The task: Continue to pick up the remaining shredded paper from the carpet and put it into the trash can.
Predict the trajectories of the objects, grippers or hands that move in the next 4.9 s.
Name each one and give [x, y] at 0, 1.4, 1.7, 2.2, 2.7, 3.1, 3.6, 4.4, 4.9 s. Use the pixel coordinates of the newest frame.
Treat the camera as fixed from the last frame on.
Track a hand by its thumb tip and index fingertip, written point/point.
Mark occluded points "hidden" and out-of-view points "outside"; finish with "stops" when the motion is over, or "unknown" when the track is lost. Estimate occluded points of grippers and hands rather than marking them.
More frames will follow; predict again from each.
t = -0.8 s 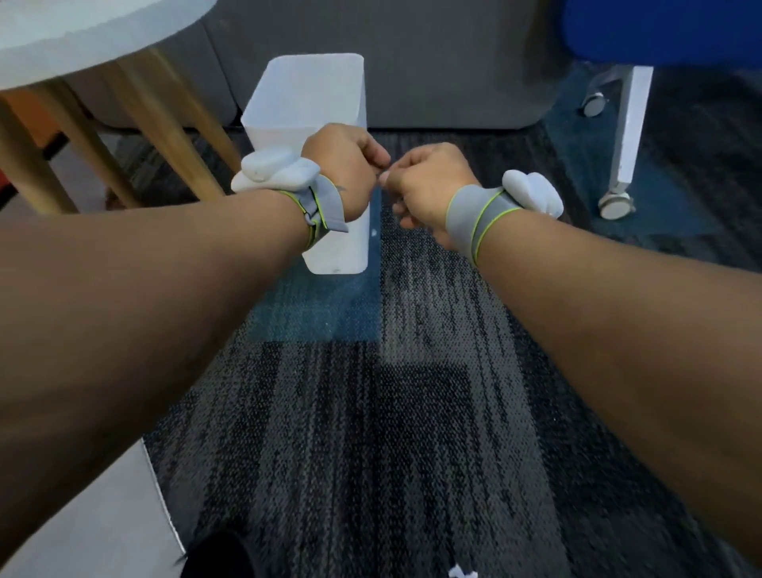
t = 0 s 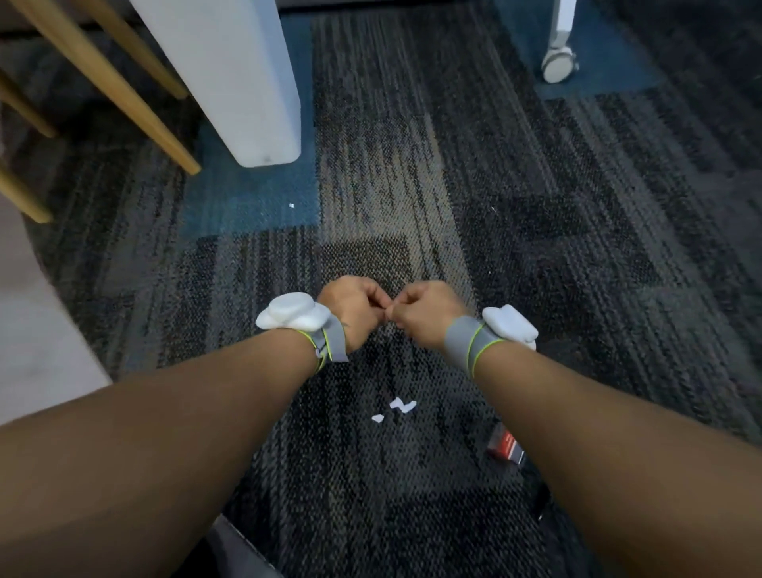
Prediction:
white paper scraps: [402, 405] [410, 367] [412, 368] hidden hidden hidden hidden hidden hidden
left hand: [387, 314]/[391, 310] [395, 371]/[411, 376] [413, 347]/[425, 362] [413, 409]/[405, 409] [349, 291]/[358, 291] [304, 204]/[292, 197] [306, 210]/[297, 215] [331, 183]/[347, 191] outside
right hand: [387, 315]/[388, 320] [412, 366]/[409, 372] [423, 358]/[419, 362] [428, 374]/[425, 376] [366, 302]/[365, 308] [368, 285]/[374, 291] [352, 277]/[365, 279] [332, 208]/[330, 212] outside

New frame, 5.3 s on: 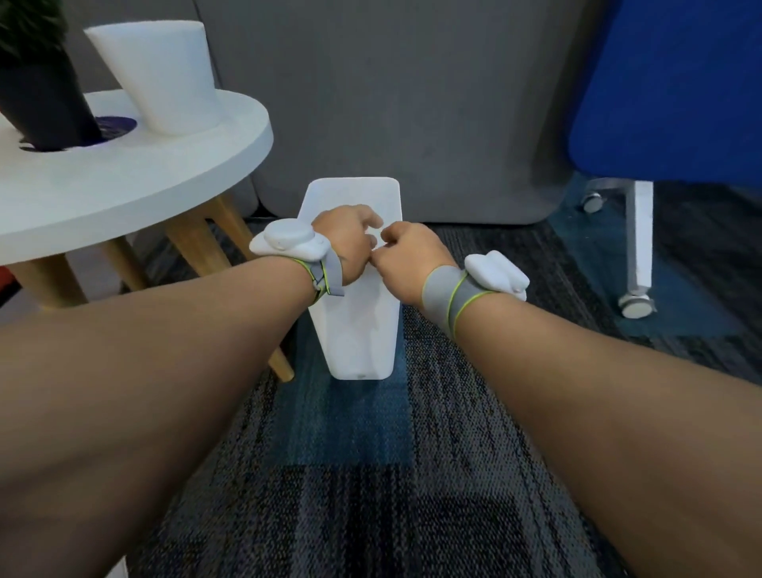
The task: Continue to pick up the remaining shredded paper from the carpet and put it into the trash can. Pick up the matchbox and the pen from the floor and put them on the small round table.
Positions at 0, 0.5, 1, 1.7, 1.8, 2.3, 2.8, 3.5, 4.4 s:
red and grey matchbox: outside outside outside outside outside outside outside [341, 397] [204, 148]
black pen: outside outside outside outside outside outside outside [350, 440] [189, 106]
left hand: [368, 237]/[378, 222] [435, 303]/[455, 303] outside outside outside outside outside [353, 423]/[340, 399] [208, 131]/[216, 141]
right hand: [378, 249]/[378, 235] [446, 338]/[443, 348] outside outside outside outside outside [363, 419]/[353, 428] [252, 172]/[235, 169]

